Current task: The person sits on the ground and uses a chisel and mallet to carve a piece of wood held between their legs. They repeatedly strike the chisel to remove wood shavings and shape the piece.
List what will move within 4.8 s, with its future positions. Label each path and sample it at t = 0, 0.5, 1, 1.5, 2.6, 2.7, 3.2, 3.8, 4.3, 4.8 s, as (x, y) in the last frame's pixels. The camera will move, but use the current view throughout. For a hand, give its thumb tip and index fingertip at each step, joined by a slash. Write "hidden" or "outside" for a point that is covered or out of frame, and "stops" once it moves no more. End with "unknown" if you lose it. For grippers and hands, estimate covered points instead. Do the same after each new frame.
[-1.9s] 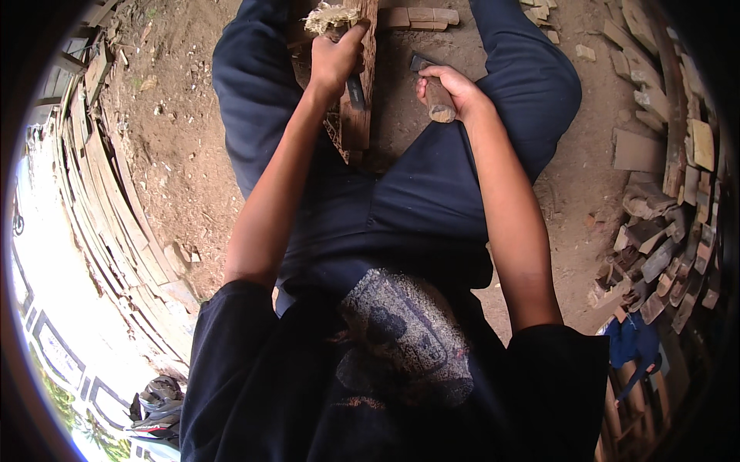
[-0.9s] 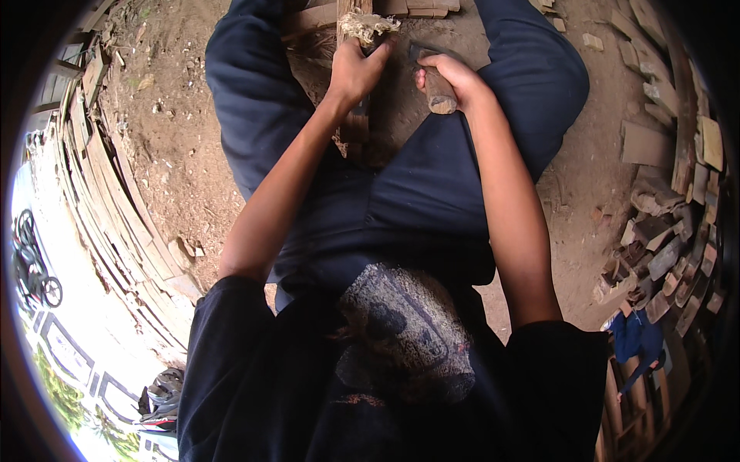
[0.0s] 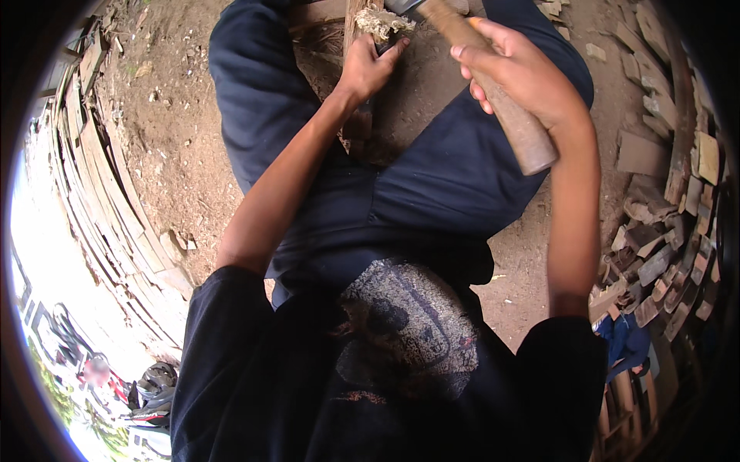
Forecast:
metal chisel with frayed striking end: (377, 46) (381, 48) (382, 45) (379, 46) (382, 57) (386, 60) (397, 70) (390, 65) (385, 61) (381, 60)
hammer with wooden handle: (480, 72) (489, 54) (495, 49) (497, 46) (530, 57) (543, 65) (488, 92) (501, 85) (498, 73) (480, 70)
left hand: (406, 43)/(378, 58) (409, 42)/(386, 47) (406, 42)/(382, 45) (404, 47)/(382, 40) (402, 66)/(378, 62) (402, 68)/(380, 62) (410, 80)/(392, 68) (402, 74)/(383, 65) (397, 71)/(379, 58) (400, 69)/(375, 63)
right hand: (449, 53)/(454, 34) (453, 28)/(438, 24) (458, 24)/(455, 8) (465, 20)/(453, 16) (502, 7)/outside (520, 6)/outside (474, 77)/(472, 43) (482, 52)/(473, 21) (477, 36)/(470, 11) (468, 36)/(458, 11)

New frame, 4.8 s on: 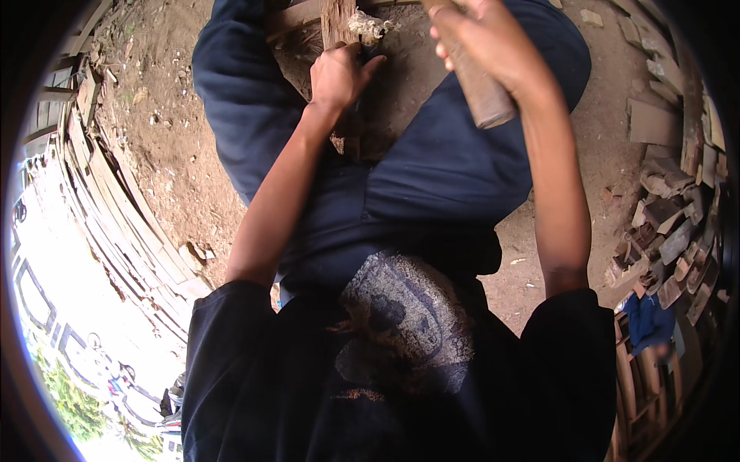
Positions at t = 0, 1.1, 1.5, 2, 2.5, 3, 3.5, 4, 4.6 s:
metal chisel with frayed striking end: (363, 53) (351, 63) (353, 65) (324, 58) (264, 87) (311, 72) stops
hammer with wooden handle: (458, 49) (442, 58) (435, 61) (435, 72) stops
left hand: (383, 60)/(358, 57) (374, 66)/(349, 65) (373, 72)/(348, 72) (341, 46)/(323, 57) (260, 35)/(262, 55) (344, 86)/(314, 93) (344, 85)/(322, 90) (336, 86)/(314, 92) (335, 92)/(317, 94)
right hand: (435, 14)/outside (417, 41)/(411, 15) (406, 45)/(399, 17) (417, 59)/(427, 43) (407, 55)/(409, 56) (409, 57)/(413, 59) stops

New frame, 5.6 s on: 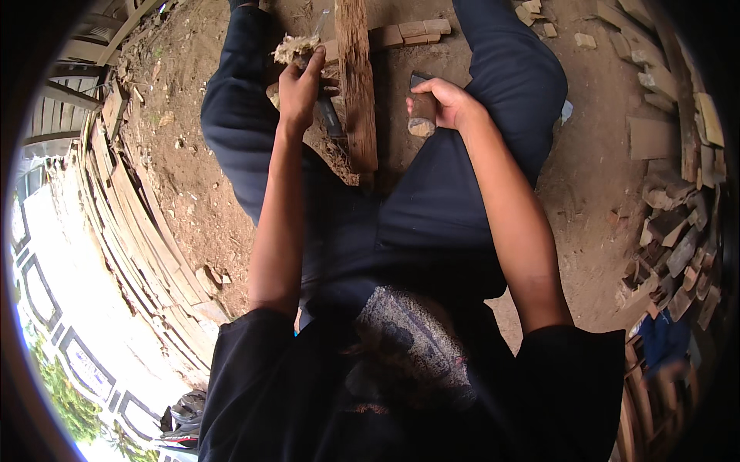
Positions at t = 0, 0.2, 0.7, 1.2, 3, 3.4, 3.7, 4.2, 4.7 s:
metal chisel with frayed striking end: (314, 88) (328, 55) (340, 55) (365, 56) (363, 62) stops
hammer with wooden handle: (422, 106) (433, 104) (429, 104) (433, 107) (440, 17) (435, 5) outside (438, 8) (437, 9)
left hand: (321, 47)/(324, 58) (341, 20)/(340, 25) (350, 16)/(349, 24) (371, 28)/(362, 26) (373, 48)/(360, 45) (366, 46)/(355, 46) stops
right hand: (412, 89)/(412, 91) (416, 87)/(416, 91) (415, 86)/(415, 90) (414, 88)/(416, 91) (395, 2)/(398, 7) outside/(390, 4) outside outside outside/(386, 5)

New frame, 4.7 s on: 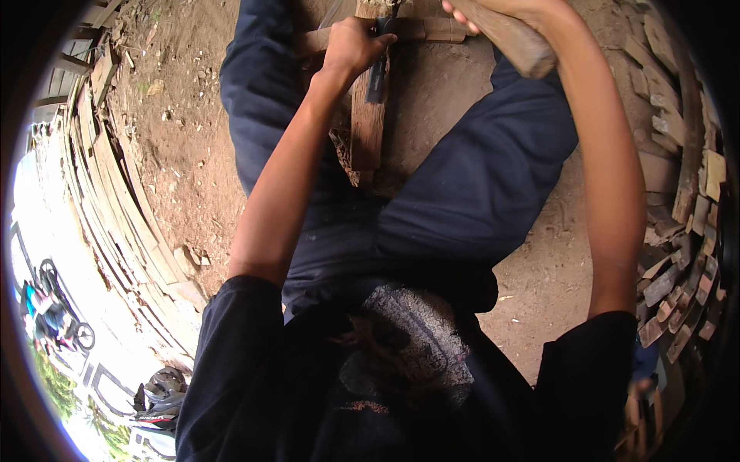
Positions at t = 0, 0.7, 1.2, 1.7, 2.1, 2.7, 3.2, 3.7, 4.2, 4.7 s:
hammer with wooden handle: (488, 18) (499, 24) (510, 17) (498, 23) (495, 27) (489, 36) (508, 38) (494, 48) (497, 56) (485, 53)
left hand: (395, 38)/(376, 30) (397, 40)/(379, 34) (401, 39)/(383, 34) (398, 43)/(380, 39) (396, 42)/(380, 36) (401, 50)/(386, 42) (396, 48)/(381, 40) (400, 54)/(386, 46) stops
right hand: outside outside outside outside outside (454, 10)/outside (472, 10)/outside (462, 19)/(450, 1) (463, 34)/(446, 7) (454, 31)/(434, 17)

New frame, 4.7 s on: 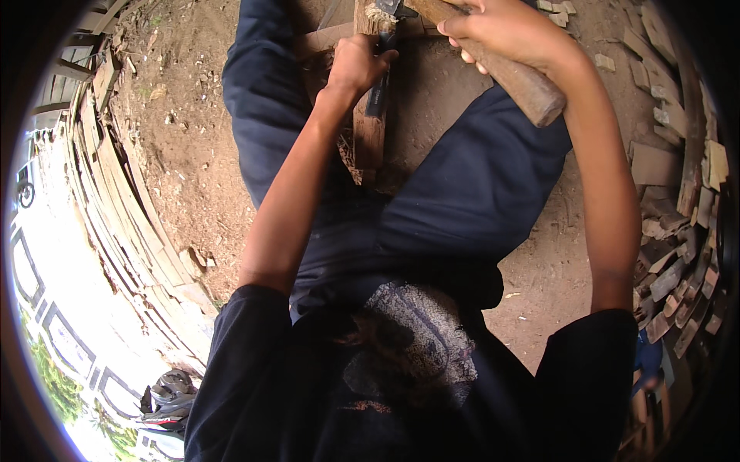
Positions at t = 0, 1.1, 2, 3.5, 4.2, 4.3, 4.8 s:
metal chisel with frayed striking end: (379, 64) (375, 68) (384, 64) (393, 32) (390, 37) (394, 37) (396, 37)
hammer with wooden handle: (480, 46) (485, 57) (453, 97) (459, 91) (543, 39) (539, 40) (530, 34)
left hand: (396, 53)/(379, 46) (389, 72)/(373, 58) (394, 64)/(376, 58) (407, 16)/(389, 8) (400, 20)/(391, 15) (405, 20)/(397, 16) (406, 21)/(397, 19)
right hand: (448, 26)/(428, 13) (457, 39)/(441, 28) (433, 88)/(435, 88) (435, 71)/(434, 74) outside outside outside

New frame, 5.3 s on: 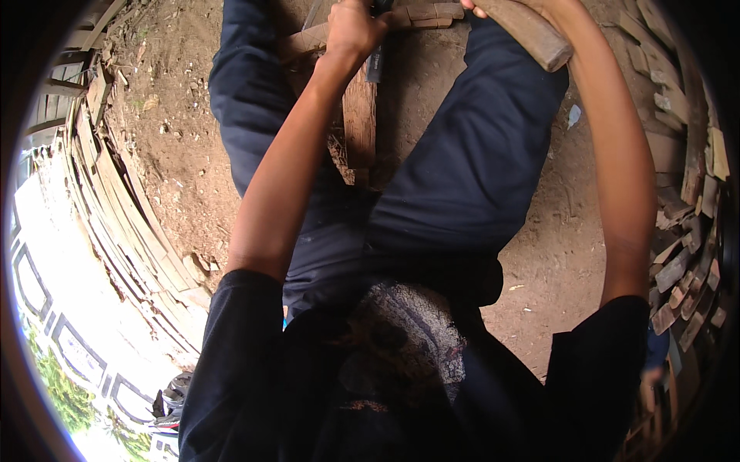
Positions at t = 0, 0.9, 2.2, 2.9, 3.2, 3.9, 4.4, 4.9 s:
metal chisel with frayed striking end: (377, 35) (386, 31) (385, 36) (382, 36) (386, 36) (392, 44) (360, 39) (312, 65)
hammer with wooden handle: (511, 16) (521, 15) (528, 15) (507, 12) (506, 16) (489, 28) (462, 65) (436, 69)
left hand: (387, 16)/(374, 12) (399, 13)/(385, 6) (392, 15)/(384, 9) (388, 18)/(378, 14) (391, 15)/(382, 13) (404, 43)/(391, 42) (367, 28)/(357, 27) (314, 43)/(305, 48)
right hand: outside outside outside outside outside outside/(441, 6) (441, 42)/(437, 47) (415, 59)/(415, 64)

